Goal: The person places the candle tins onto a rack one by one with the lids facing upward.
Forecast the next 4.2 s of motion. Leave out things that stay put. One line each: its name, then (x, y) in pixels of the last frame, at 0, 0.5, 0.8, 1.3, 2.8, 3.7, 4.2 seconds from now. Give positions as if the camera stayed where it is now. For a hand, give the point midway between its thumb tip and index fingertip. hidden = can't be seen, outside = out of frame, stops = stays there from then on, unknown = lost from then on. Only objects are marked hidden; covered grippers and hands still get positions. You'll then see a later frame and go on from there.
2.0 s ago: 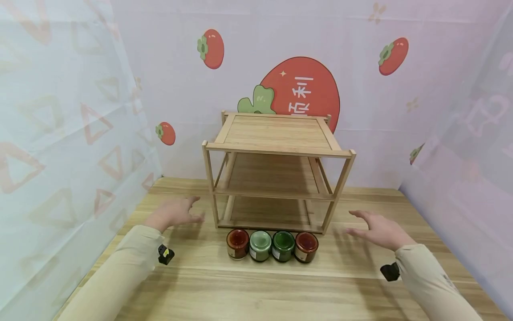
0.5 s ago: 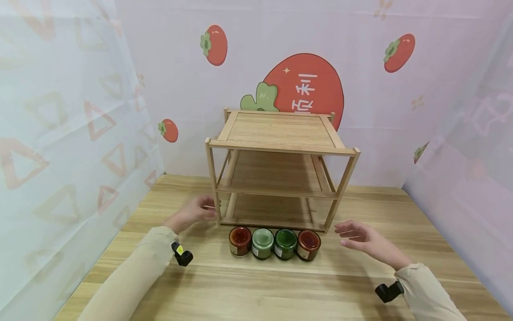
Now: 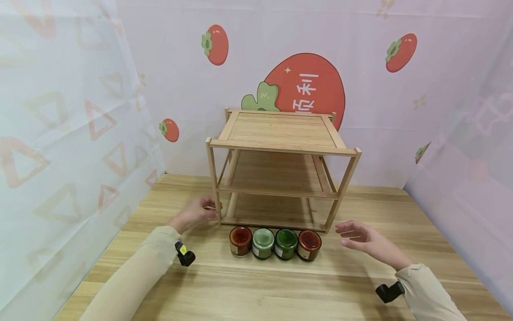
right hand: (341, 236) (341, 234) (337, 232) (331, 228) (314, 247) stops

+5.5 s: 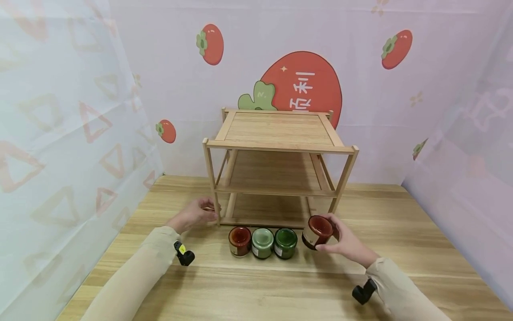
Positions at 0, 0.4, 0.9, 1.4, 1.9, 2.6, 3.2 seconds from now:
amber candle jar with black lid: (317, 232) (318, 226) (310, 233) (310, 228) (310, 207) (289, 133) (261, 97)
right hand: (318, 234) (315, 225) (311, 229) (311, 226) (313, 204) (290, 124) (261, 88)

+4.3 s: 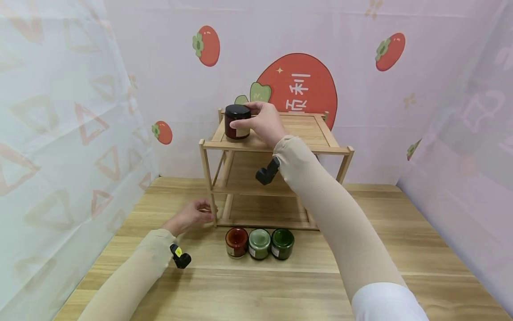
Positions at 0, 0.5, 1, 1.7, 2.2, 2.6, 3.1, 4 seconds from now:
right hand: (236, 113) (234, 117) (235, 118) (239, 101) (271, 101) (285, 128) (290, 166) (288, 225)

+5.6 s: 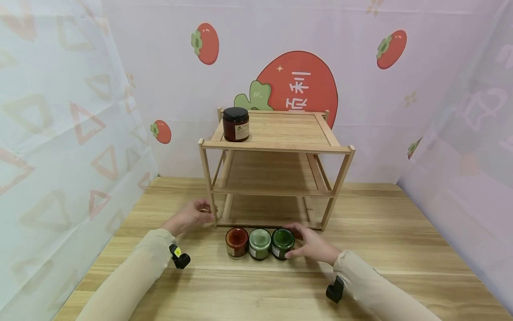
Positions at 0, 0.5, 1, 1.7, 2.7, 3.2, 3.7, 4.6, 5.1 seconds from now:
dark green candle jar with black lid: (282, 243) (282, 244) (283, 243) (284, 244) (291, 221) stops
right hand: (284, 243) (282, 245) (282, 246) (282, 246) (290, 222) stops

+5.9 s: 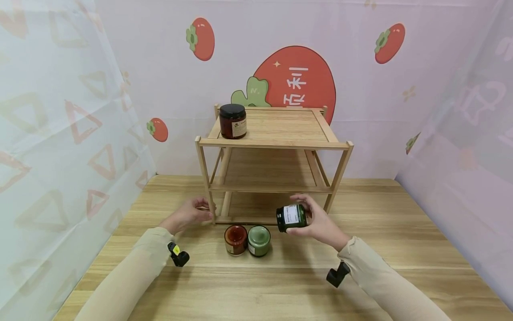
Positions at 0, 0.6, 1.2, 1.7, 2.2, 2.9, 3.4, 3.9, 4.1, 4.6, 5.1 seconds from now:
dark green candle jar with black lid: (292, 218) (293, 220) (291, 222) (291, 221) (290, 217) (288, 184) (287, 138) (284, 104) (280, 103) (267, 111) (261, 117)
right hand: (290, 216) (289, 215) (289, 215) (290, 217) (289, 214) (289, 175) (288, 126) (285, 92) (281, 91) (266, 99) (260, 106)

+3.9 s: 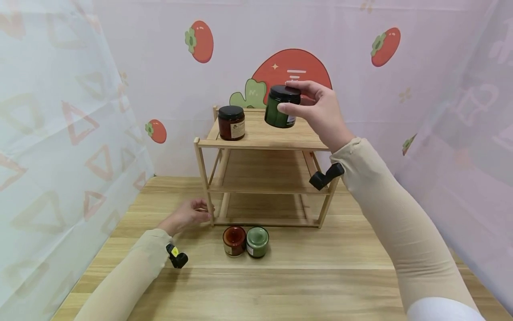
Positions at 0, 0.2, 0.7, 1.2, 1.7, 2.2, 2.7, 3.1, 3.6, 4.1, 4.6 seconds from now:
dark green candle jar with black lid: (282, 106) (278, 105) (265, 113) (260, 119) (258, 121) stops
right hand: (283, 94) (279, 92) (265, 101) (258, 108) (255, 110) (256, 113) (256, 114) (256, 114) (259, 105) (273, 96) (284, 113)

